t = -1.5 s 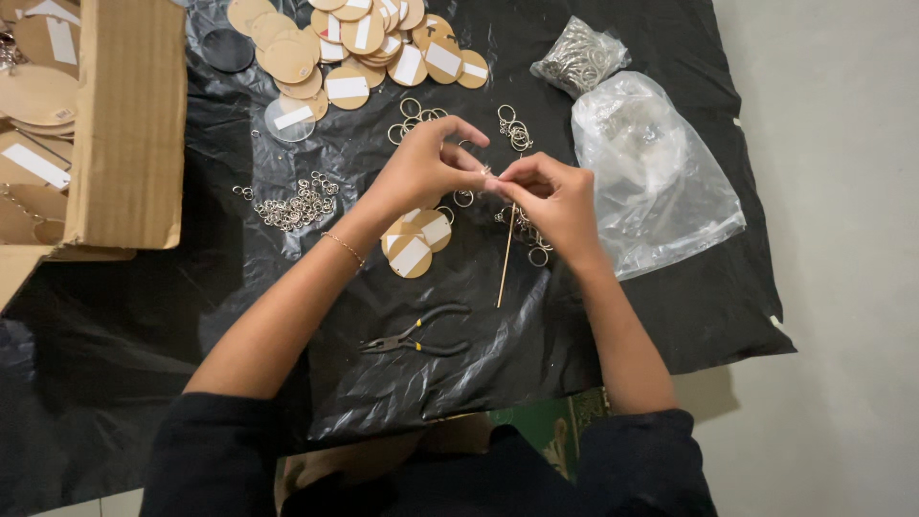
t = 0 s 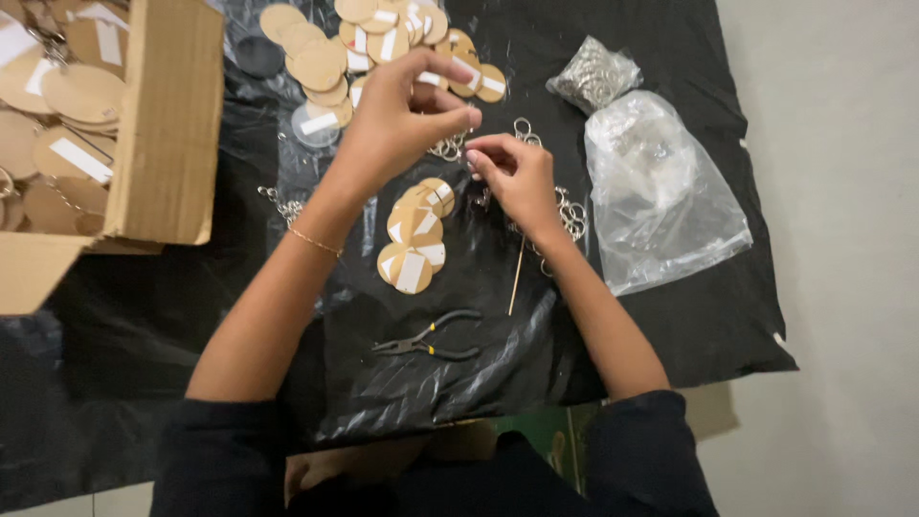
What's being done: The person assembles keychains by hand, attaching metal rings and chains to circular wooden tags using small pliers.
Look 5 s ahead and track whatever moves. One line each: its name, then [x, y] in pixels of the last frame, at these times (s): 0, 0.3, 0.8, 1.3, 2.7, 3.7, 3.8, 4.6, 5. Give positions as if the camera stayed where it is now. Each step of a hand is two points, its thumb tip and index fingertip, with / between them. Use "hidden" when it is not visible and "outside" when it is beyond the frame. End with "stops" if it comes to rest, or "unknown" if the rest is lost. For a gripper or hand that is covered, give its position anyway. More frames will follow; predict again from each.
bunch of metal key rings with chains: [468, 129] [467, 139] [496, 168] [500, 179] [499, 186] [468, 134] [471, 140] [502, 177] [507, 181]
metal key ring with chain: hidden [478, 203] [499, 191] [510, 181] hidden hidden hidden hidden hidden
left hand: [476, 116]/[471, 88] [477, 133]/[470, 109] [497, 185]/[508, 151] [501, 192]/[507, 156] [500, 186]/[509, 153] [470, 136]/[470, 103] [478, 143]/[476, 108] [503, 187]/[510, 149] [509, 187]/[518, 150]
right hand: [469, 154]/[468, 149] [474, 217]/[482, 202] [505, 184]/[504, 190] [518, 172]/[516, 180] [507, 199]/[518, 185] [478, 177]/[479, 176] [496, 211]/[494, 192] [532, 185]/[536, 180] [542, 183]/[548, 177]

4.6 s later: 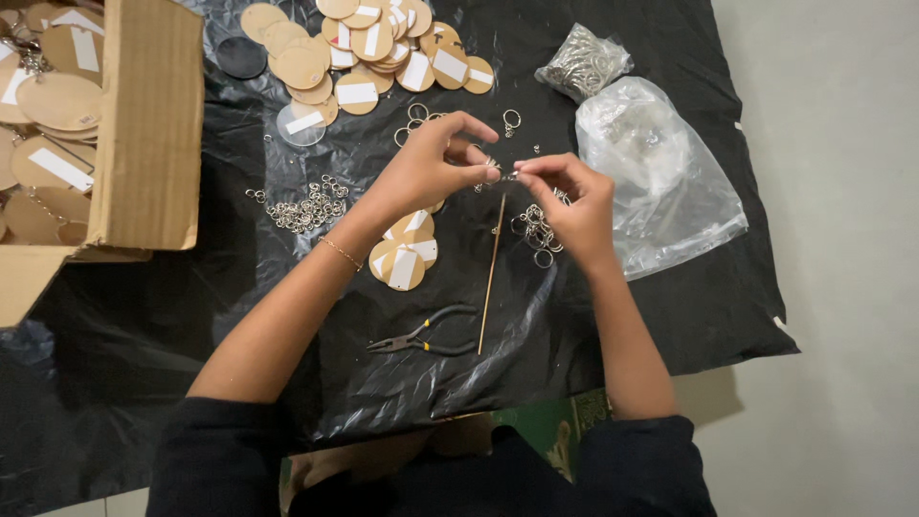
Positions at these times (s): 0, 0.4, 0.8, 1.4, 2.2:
metal key ring with chain: [511, 121] [511, 121] [511, 121] [508, 137] [505, 155]
left hand: [491, 179]/[497, 140] [497, 178]/[505, 140] [501, 195]/[507, 147] [485, 170]/[480, 136] [500, 171]/[489, 120]
right hand: [520, 176]/[524, 171] [531, 173]/[536, 166] [520, 173]/[522, 169] [512, 134]/[515, 134] [504, 157]/[506, 153]

